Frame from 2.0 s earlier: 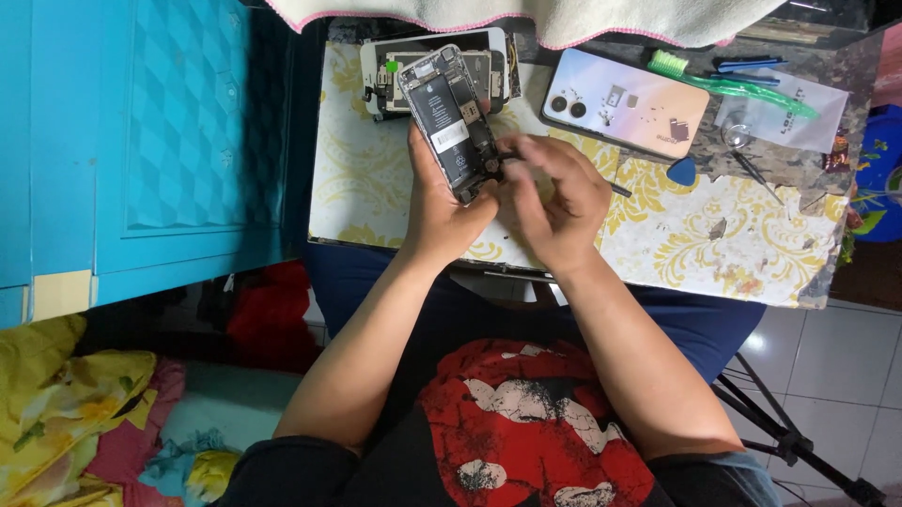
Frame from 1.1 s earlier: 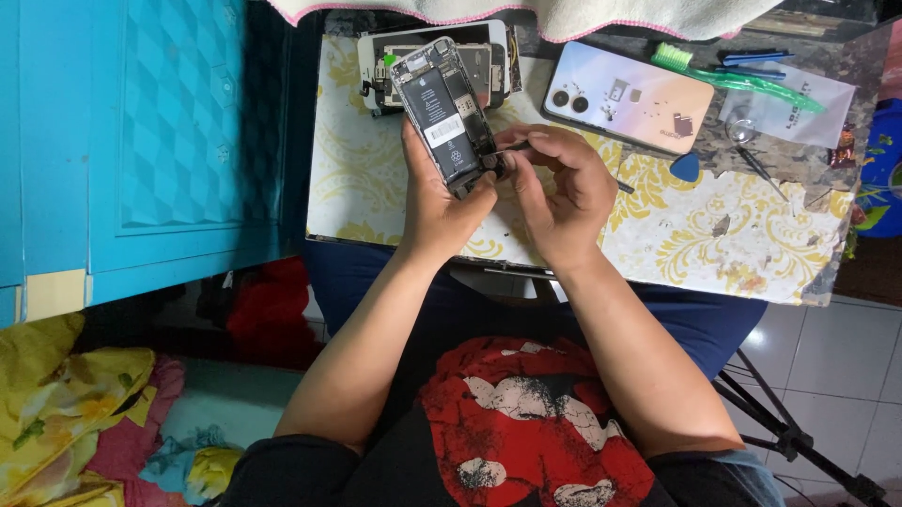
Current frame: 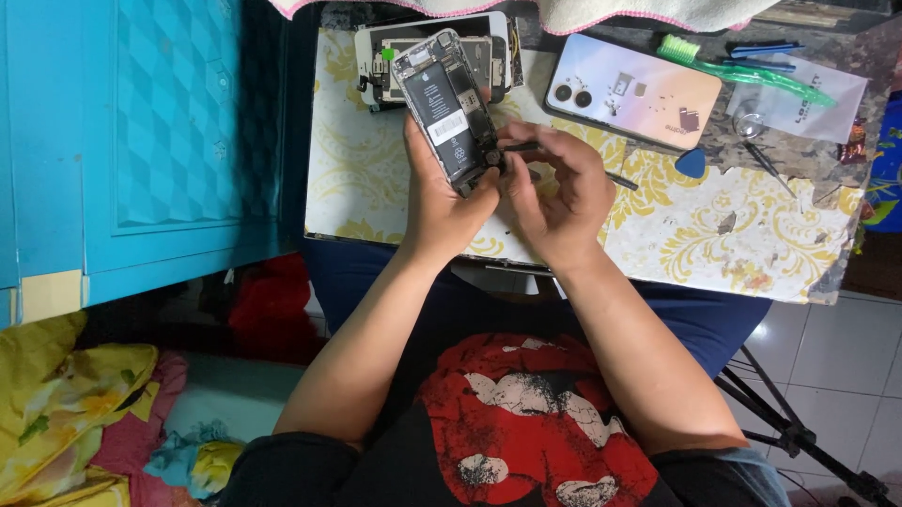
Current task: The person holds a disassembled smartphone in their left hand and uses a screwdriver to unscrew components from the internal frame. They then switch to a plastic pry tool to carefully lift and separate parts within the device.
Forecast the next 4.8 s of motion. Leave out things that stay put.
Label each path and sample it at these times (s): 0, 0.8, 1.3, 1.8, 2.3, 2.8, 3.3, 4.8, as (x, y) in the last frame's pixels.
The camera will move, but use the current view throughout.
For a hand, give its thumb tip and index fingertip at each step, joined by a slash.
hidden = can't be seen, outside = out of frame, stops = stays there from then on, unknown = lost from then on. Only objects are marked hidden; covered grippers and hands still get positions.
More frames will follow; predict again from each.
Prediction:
opened smartphone body with exposed battery: (447, 113) (443, 113) (429, 147) (417, 198) (417, 216) (432, 222) (434, 217) (426, 133)
small black-handled screwdriver: (517, 146) (543, 142) (582, 193) (568, 252) (574, 290) (561, 301) (552, 286) (565, 174)
left hand: (495, 171)/(424, 85) (496, 170)/(422, 101) (499, 214)/(390, 155) (524, 263)/(377, 224) (527, 284)/(368, 243) (524, 287)/(389, 233) (517, 280)/(394, 223) (468, 195)/(399, 111)
right hand: (508, 156)/(538, 131) (559, 137)/(580, 130) (595, 192)/(597, 201) (604, 241)/(600, 259) (614, 303)/(635, 292) (568, 327)/(616, 328) (560, 309)/(601, 310) (565, 180)/(579, 171)

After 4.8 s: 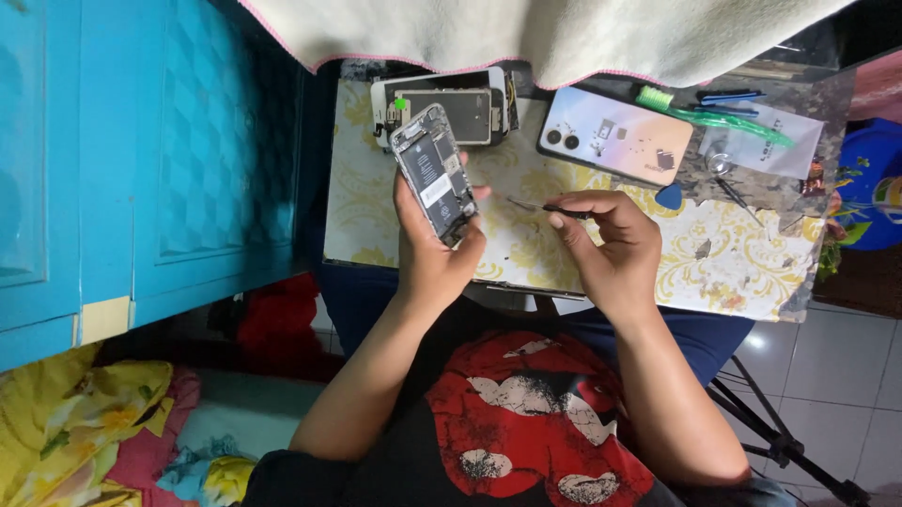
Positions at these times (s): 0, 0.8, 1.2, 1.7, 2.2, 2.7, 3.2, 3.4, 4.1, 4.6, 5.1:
opened smartphone body with exposed battery: (434, 175) (511, 205) (503, 204) (500, 202) (493, 202) (405, 145) (400, 166) (404, 171) (405, 167) (405, 169) (421, 165)
small black-handled screwdriver: (555, 210) (582, 205) hidden hidden hidden hidden hidden hidden (523, 214) (554, 218) (530, 233)
left hand: (471, 227)/(411, 158) (462, 210)/(507, 188) (459, 225)/(502, 188) (481, 243)/(488, 195) (486, 243)/(455, 164) (368, 169)/(431, 137) (361, 192)/(428, 157) (367, 201)/(428, 157) (370, 195)/(427, 159) (369, 195)/(429, 163) (390, 191)/(439, 151)
right hand: (555, 215)/(567, 208) (565, 230)/(587, 208) (536, 212)/(521, 204) (529, 214)/(516, 199) (524, 211)/(515, 204) (516, 153)/(512, 131) (488, 229)/(491, 216) (487, 233)/(488, 221) (524, 210)/(524, 216) (545, 219)/(565, 215) (533, 240)/(536, 232)

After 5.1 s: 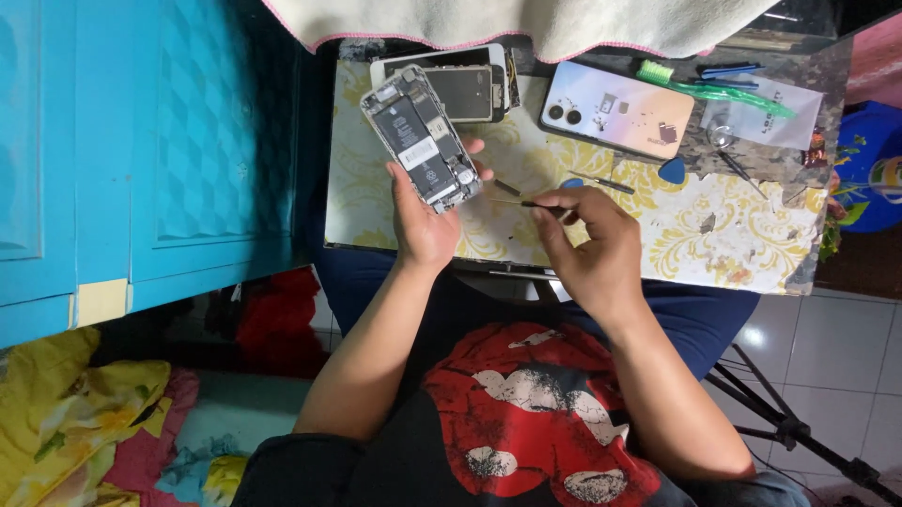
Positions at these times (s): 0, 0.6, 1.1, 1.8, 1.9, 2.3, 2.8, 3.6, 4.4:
small black-handled screwdriver: (533, 204) (533, 191) (534, 188) (515, 195) (513, 192) (510, 189) (505, 185) (490, 163) (497, 164)
left hand: (390, 165)/(439, 125) (476, 180)/(461, 148) (488, 186)/(469, 152) (481, 180)/(473, 157) (480, 179)/(476, 157) (481, 179)/(472, 155) (479, 173)/(465, 149) (480, 163)/(458, 139) (482, 169)/(452, 147)
right hand: (536, 211)/(539, 202) (548, 195)/(544, 195) (547, 195)/(554, 193) (528, 201)/(531, 205) (525, 201)/(527, 204) (522, 197)/(523, 197) (522, 191)/(513, 188) (481, 168)/(503, 164) (490, 172)/(503, 158)

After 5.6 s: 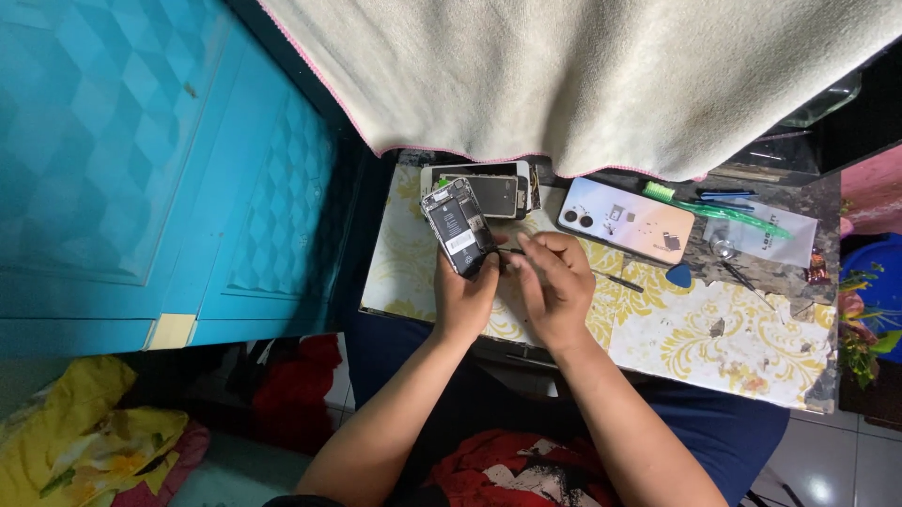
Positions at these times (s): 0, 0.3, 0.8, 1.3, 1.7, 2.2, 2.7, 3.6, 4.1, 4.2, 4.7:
small black-handled screwdriver: (513, 251) (520, 246) (515, 251) (517, 246) (512, 250) (521, 248) (516, 247) (522, 247) (520, 246) (529, 245) (549, 284)
left hand: (491, 256)/(473, 231) (487, 256)/(466, 231) (483, 253)/(467, 234) (489, 251)/(472, 233) (488, 252)/(472, 233) (490, 251)/(472, 232) (500, 249)/(472, 224) (499, 252)/(478, 226) (498, 253)/(475, 224) (499, 254)/(473, 221) (428, 254)/(465, 219)
right hand: (518, 257)/(523, 237) (528, 254)/(530, 232) (515, 255)/(518, 230) (522, 257)/(528, 235) (517, 259)/(518, 244) (526, 258)/(535, 239) (517, 253)/(523, 235) (529, 252)/(537, 237) (529, 251)/(537, 239) (531, 249)/(543, 239) (550, 290)/(557, 284)

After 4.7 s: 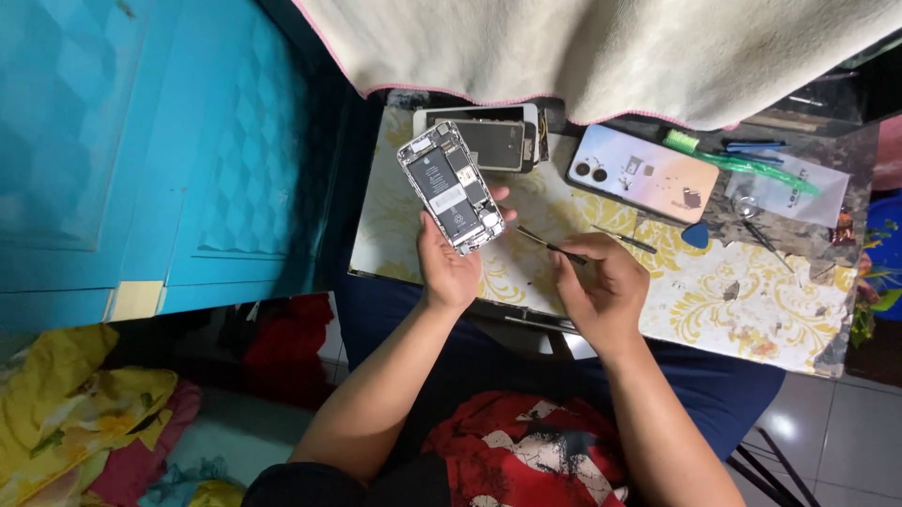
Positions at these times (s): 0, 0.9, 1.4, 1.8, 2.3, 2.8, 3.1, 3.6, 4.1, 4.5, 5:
small black-handled screwdriver: (555, 248) (534, 247) (535, 250) (558, 246) (556, 234) (544, 224) stops
blue triangular plastic pry pick: (598, 241) (598, 241) (598, 241) (598, 241) (598, 241) (598, 241) (598, 241) (598, 241) (598, 241) (599, 248) (588, 257)
left hand: (419, 213)/(460, 172) (423, 216)/(466, 181) (424, 215)/(469, 183) (414, 217)/(457, 175) (417, 220)/(450, 174) (413, 219)/(446, 173) (415, 217)/(451, 175) (423, 214)/(471, 182) (428, 208)/(473, 176) (434, 210)/(484, 181) (436, 206)/(482, 172)
right hand: (555, 254)/(563, 247) (538, 255)/(546, 260) (534, 254)/(553, 270) (557, 249)/(561, 254) (557, 237)/(553, 239) (624, 252)/(606, 259) (687, 264)/(670, 271) (606, 267)/(597, 261) (677, 248)/(681, 252) (593, 259)/(595, 256) (585, 281)/(586, 273)

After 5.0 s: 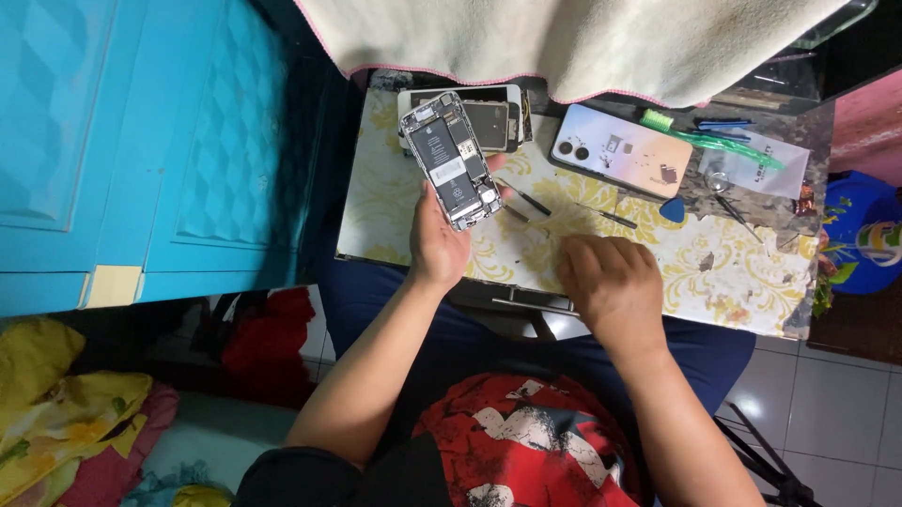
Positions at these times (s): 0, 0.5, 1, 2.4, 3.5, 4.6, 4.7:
opened smartphone body with exposed battery: (451, 161) (458, 161) (486, 198) (491, 211) (485, 210) (474, 205) (467, 206)
blue triangular plastic pry pick: (573, 229) (562, 237) (548, 207) (554, 216) (534, 201) hidden hidden
left hand: (423, 181)/(467, 147) (436, 185)/(457, 140) (511, 237)/(488, 157) (502, 210)/(501, 168) (512, 205)/(505, 187) (482, 209)/(485, 169) (474, 216)/(480, 166)
right hand: (569, 255)/(570, 248) (567, 244)/(567, 239) (562, 214)/(559, 214) (559, 227)/(565, 223) (544, 208)/(545, 203) (527, 218)/(520, 224) (522, 220)/(516, 229)

